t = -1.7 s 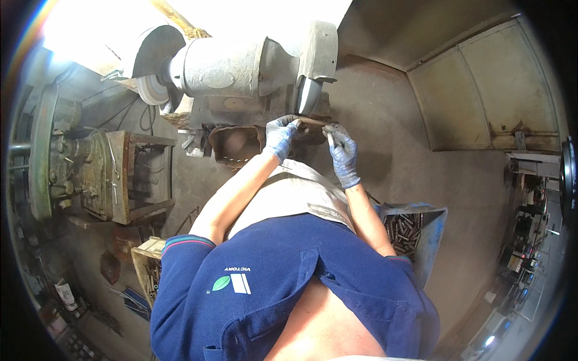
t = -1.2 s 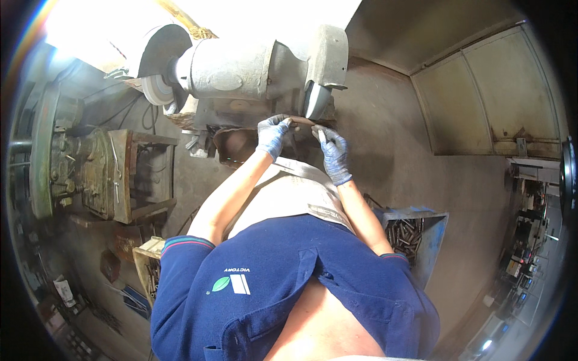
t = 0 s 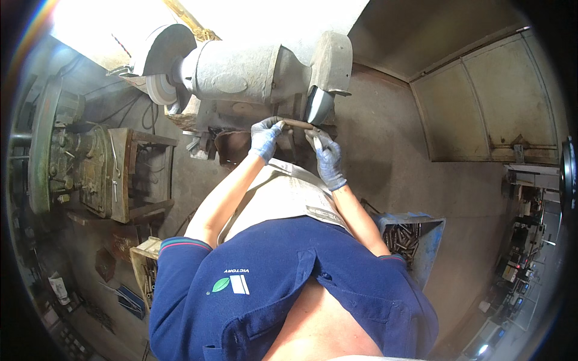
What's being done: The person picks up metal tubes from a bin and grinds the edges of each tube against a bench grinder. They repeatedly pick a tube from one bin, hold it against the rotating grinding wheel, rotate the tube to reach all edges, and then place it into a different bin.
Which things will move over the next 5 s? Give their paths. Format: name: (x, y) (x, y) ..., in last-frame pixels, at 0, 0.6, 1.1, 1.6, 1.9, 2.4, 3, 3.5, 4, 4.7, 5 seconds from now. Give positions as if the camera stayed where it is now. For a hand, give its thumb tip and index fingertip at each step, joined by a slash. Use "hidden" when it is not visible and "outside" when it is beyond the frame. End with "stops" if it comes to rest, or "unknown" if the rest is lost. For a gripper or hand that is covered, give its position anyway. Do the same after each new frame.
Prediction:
short metal tube with holes: (297, 124) (308, 139) (316, 129) (299, 124) (294, 127) (305, 138) (313, 133) (314, 130) (306, 126) (313, 127) (300, 123)
left hand: (283, 123)/(286, 121) (288, 142)/(292, 135) (302, 125)/(304, 127) (286, 120)/(288, 122) (280, 126)/(282, 126) (283, 129)/(285, 132) (294, 131)/(295, 131) (299, 129)/(300, 129) (294, 124)/(296, 125) (298, 124)/(300, 127) (287, 120)/(288, 121)
right hand: (314, 140)/(309, 134) (319, 166)/(322, 149) (332, 143)/(329, 138) (315, 137)/(313, 132) (310, 144)/(306, 137) (313, 172)/(320, 150) (323, 157)/(325, 143) (329, 146)/(327, 138) (323, 140)/(320, 135) (327, 138)/(322, 136) (316, 135)/(311, 133)

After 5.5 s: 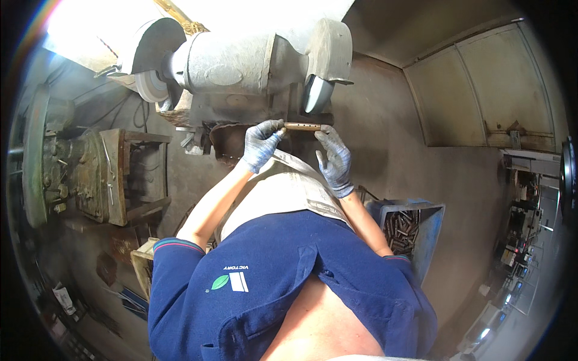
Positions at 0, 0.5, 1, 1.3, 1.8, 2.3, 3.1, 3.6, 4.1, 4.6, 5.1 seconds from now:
short metal tube with holes: (303, 126) (323, 147) (393, 214) hidden hidden hidden hidden hidden hidden hidden hidden
short metal tube with holes: hidden hidden hidden hidden hidden hidden hidden (153, 257) (249, 203) (307, 189) (313, 156)
left hand: (283, 132)/(283, 124) (302, 148)/(303, 139) (283, 190)/(285, 188) (283, 201)/(286, 199) (247, 220)/(244, 212) (175, 275)/(174, 273) (183, 261)/(182, 258) (156, 255)/(156, 253) (234, 205)/(239, 197) (296, 198)/(297, 185) (299, 156)/(298, 147)
right hand: (315, 148)/(317, 134) (324, 182)/(337, 161) (378, 230)/(392, 223) (387, 235)/(396, 231) (308, 217)/(309, 210) (267, 211)/(262, 208) (265, 222)/(261, 215) (272, 220)/(269, 213) (269, 230)/(265, 213) (316, 202)/(318, 191) (325, 175)/(326, 166)

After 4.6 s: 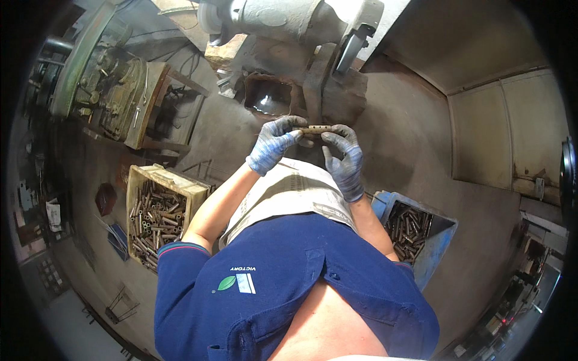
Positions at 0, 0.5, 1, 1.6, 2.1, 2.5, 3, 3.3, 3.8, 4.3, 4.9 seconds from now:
short metal tube with holes: (314, 129) (328, 102) (333, 87) (345, 82) (347, 86) (334, 79) (346, 87) (336, 80) (326, 76) (333, 74) (348, 85)
left hand: (300, 133)/(306, 123) (314, 101)/(316, 95) (317, 82)/(320, 79) (332, 75)/(334, 75) (337, 80)/(339, 81) (321, 76)/(323, 76) (336, 80)/(338, 82) (323, 75)/(325, 77) (309, 75)/(311, 73) (312, 74)/(316, 69) (336, 78)/(338, 80)
right hand: (321, 147)/(325, 135) (335, 121)/(338, 111) (339, 104)/(340, 98) (350, 99)/(352, 92) (356, 101)/(357, 97) (342, 93)/(343, 90) (359, 99)/(356, 97) (346, 91)/(342, 91) (337, 93)/(336, 85) (343, 97)/(346, 85) (366, 96)/(359, 93)

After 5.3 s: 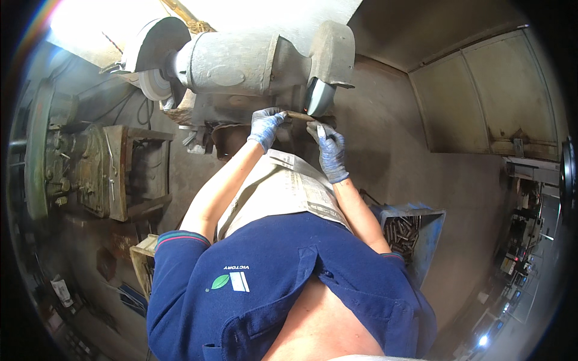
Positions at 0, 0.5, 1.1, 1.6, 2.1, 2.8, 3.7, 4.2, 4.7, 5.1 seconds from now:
short metal tube with holes: (300, 116) (293, 128) (310, 131) (317, 122) (300, 117) (303, 117) (346, 175) hidden hidden hidden
left hand: (286, 111)/(287, 112) (270, 125)/(274, 123) (292, 127)/(293, 127) (301, 118)/(304, 118) (287, 115)/(289, 115) (291, 114)/(293, 115) (310, 164)/(311, 163) (284, 211)/(280, 208) (187, 245)/(187, 241) (184, 255)/(183, 254)
right hand: (319, 128)/(312, 125) (307, 155)/(308, 139) (325, 155)/(323, 142) (328, 139)/(329, 130) (315, 130)/(314, 126) (320, 130)/(316, 124) (338, 207)/(356, 192) (386, 222)/(391, 217) (306, 202)/(303, 199) (273, 210)/(269, 206)

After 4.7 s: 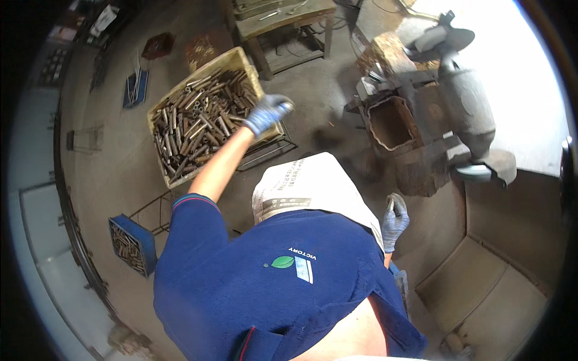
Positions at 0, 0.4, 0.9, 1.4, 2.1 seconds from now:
short metal tube with holes: hidden hidden (228, 89) (375, 123) (412, 167)
left hand: (290, 105)/(291, 104) (250, 110)/(247, 108) (233, 85)/(234, 84) (363, 106)/(367, 111) (409, 150)/(408, 156)
right hand: (391, 201)/(391, 197) (377, 175)/(379, 170) (380, 180)/(381, 174) (365, 153)/(382, 136) (405, 181)/(413, 178)

